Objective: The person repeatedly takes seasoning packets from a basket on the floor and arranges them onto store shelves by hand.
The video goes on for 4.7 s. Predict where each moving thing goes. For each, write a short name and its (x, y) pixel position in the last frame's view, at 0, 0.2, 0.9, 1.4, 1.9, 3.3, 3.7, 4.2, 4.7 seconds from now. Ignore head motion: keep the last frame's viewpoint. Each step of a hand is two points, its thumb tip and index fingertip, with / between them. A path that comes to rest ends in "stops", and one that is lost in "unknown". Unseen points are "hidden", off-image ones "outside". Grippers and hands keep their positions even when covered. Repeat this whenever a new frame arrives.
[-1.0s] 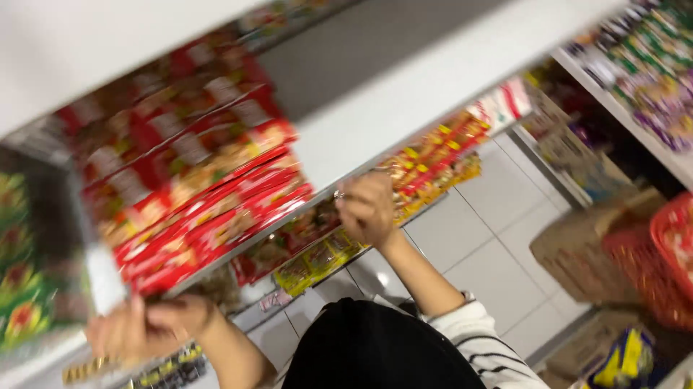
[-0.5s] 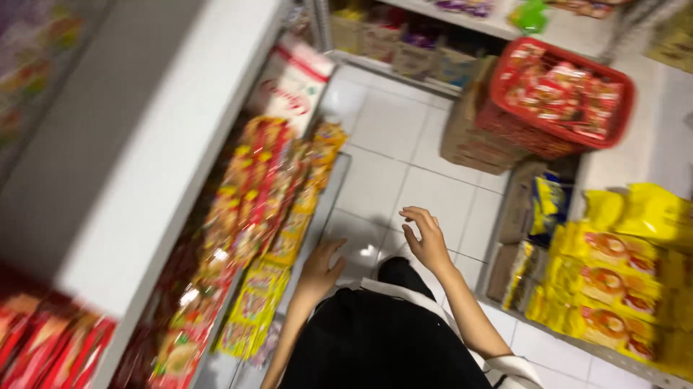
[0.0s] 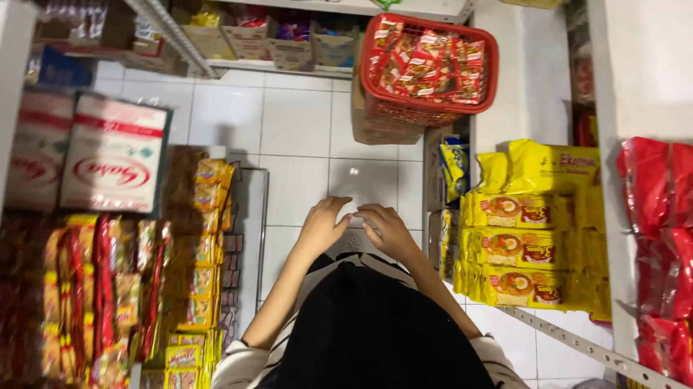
strip of red Royco seasoning packets: hidden hidden hidden hidden (373, 92) (332, 138) (338, 225) (328, 211) (239, 283)
left hand: (349, 216)/(349, 199) (370, 186)/(370, 172) (377, 96)/(376, 92) (388, 93)/(375, 77) (374, 99)/(364, 89) (335, 145)/(329, 116) (345, 237)/(330, 222) (331, 231)/(329, 226) (290, 342)/(278, 335)
right hand: (364, 226)/(357, 214) (385, 196)/(381, 185) (397, 101)/(397, 92) (399, 108)/(397, 99) (408, 91)/(406, 93) (394, 163)/(367, 150) (382, 180)/(356, 174) (314, 218)/(304, 217) (208, 278)/(197, 272)

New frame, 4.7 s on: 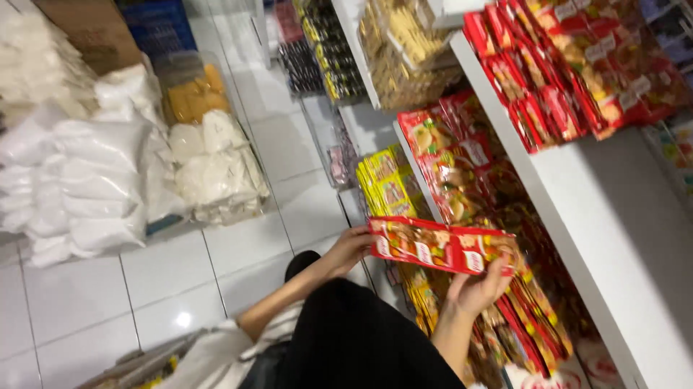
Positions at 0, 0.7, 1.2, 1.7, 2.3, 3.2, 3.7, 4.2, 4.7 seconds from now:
strip of red Royco seasoning packets: (440, 246) (428, 88) (503, 48) (524, 33) (564, 4) (557, 8) hidden hidden hidden
left hand: (372, 238)/(381, 232) (412, 3)/outside outside (518, 13)/outside (546, 9)/outside (429, 234)/(448, 232) (381, 316)/(396, 326) outside outside
right hand: (493, 262)/(501, 257) (424, 164)/(439, 155) (476, 72)/(515, 63) (509, 60)/(532, 54) (550, 37)/(578, 24) (432, 282)/(449, 281) (384, 337)/(394, 335) outside outside

